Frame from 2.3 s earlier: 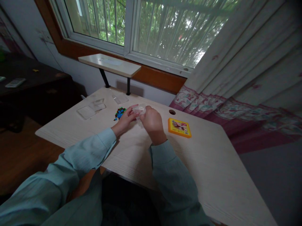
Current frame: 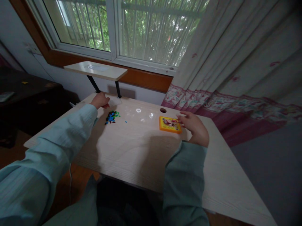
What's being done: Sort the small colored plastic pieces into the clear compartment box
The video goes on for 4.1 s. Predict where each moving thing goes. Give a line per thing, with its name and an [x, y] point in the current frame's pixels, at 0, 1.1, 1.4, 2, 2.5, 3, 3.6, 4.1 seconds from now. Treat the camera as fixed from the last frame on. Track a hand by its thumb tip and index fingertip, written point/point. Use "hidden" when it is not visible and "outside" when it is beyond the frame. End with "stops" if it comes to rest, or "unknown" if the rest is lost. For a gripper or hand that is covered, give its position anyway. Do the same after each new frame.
orange hinged plastic case: [170, 124] [154, 123] [151, 123] [137, 125] [139, 123] [135, 117] [136, 113] [129, 107]
left hand: [109, 101]/[108, 98] [138, 126]/[140, 121] [140, 126]/[140, 120] [133, 120]/[136, 113] [128, 115]/[138, 115] [117, 109]/[132, 110] [124, 111]/[133, 111] [118, 107]/[120, 105]

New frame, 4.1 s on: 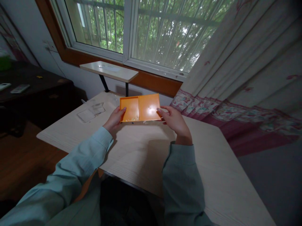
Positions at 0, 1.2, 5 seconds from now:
right hand: [159, 109]/[159, 108] [156, 115]/[155, 115] [147, 103]/[145, 103]

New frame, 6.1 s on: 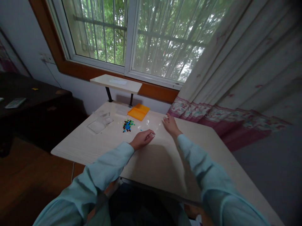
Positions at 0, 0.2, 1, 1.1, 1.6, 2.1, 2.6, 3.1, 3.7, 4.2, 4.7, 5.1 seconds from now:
orange hinged plastic case: [139, 112] [139, 112] [139, 112] [139, 112] [139, 112] [139, 112] [139, 112] [139, 112] [141, 111] [149, 107] [183, 130] [187, 133]
left hand: [153, 137]/[154, 136] [158, 143]/[159, 138] [161, 147]/[158, 134] stops

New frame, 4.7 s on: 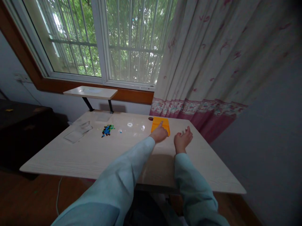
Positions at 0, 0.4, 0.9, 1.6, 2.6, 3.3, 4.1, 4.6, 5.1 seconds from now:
small clear hinged plastic box: [102, 117] [102, 117] [102, 117] [103, 117] [135, 122] [153, 124] stops
left hand: [166, 135]/[164, 135] [172, 137]/[171, 137] [151, 127]/[152, 127] [101, 117]/[105, 112] [132, 126]/[135, 124] [156, 137]/[156, 133] [147, 123]/[144, 118] [148, 121]/[146, 121] [153, 116]/[153, 115]
right hand: [181, 134]/[189, 127] [179, 133]/[180, 128] [174, 134]/[173, 131] stops

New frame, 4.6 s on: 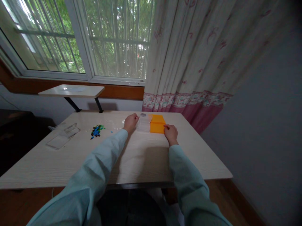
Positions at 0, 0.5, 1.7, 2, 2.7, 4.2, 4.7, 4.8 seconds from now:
orange hinged plastic case: [158, 123] [158, 123] [157, 124] [159, 124] [162, 124] [162, 123] [164, 123] [164, 121]
small clear hinged plastic box: [143, 122] [143, 122] [132, 124] [135, 125] [137, 124] stops
small clear hinged plastic box: hidden [144, 125] [144, 125] [146, 125] [151, 125] stops
flat clear plastic case: [58, 142] [58, 142] [58, 142] [58, 142] [58, 142] [124, 127] [126, 126] [126, 126]
left hand: [139, 117]/[138, 118] [144, 112]/[144, 111] [127, 117]/[126, 114] [131, 117]/[130, 113] [123, 123]/[123, 115] [125, 131]/[124, 130] [131, 131]/[130, 133] [132, 131]/[131, 132]
right hand: [167, 128]/[165, 126] [167, 129]/[165, 126] [167, 129]/[165, 127] [171, 129]/[168, 126] [169, 127]/[167, 124] [168, 128]/[165, 126] [163, 128]/[161, 126] [161, 128]/[159, 126]

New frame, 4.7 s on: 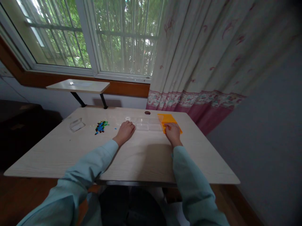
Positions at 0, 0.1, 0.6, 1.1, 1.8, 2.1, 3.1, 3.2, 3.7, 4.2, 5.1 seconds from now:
narrow clear hinged plastic box: [77, 125] [77, 125] [77, 125] [77, 125] [77, 125] [77, 125] [77, 122] [81, 121] [120, 115] [121, 119] [121, 119]
left hand: [135, 128]/[134, 130] [135, 129]/[134, 130] [136, 128]/[136, 129] [138, 125]/[138, 125] [139, 127]/[137, 127] [140, 127]/[137, 124] [79, 128]/[78, 125] [80, 125]/[80, 121] [116, 123]/[120, 121] [120, 126]/[124, 124] [110, 119]/[111, 113]
right hand: [168, 127]/[165, 125] [166, 128]/[163, 125] [162, 129]/[161, 128] [161, 124]/[161, 124] stops

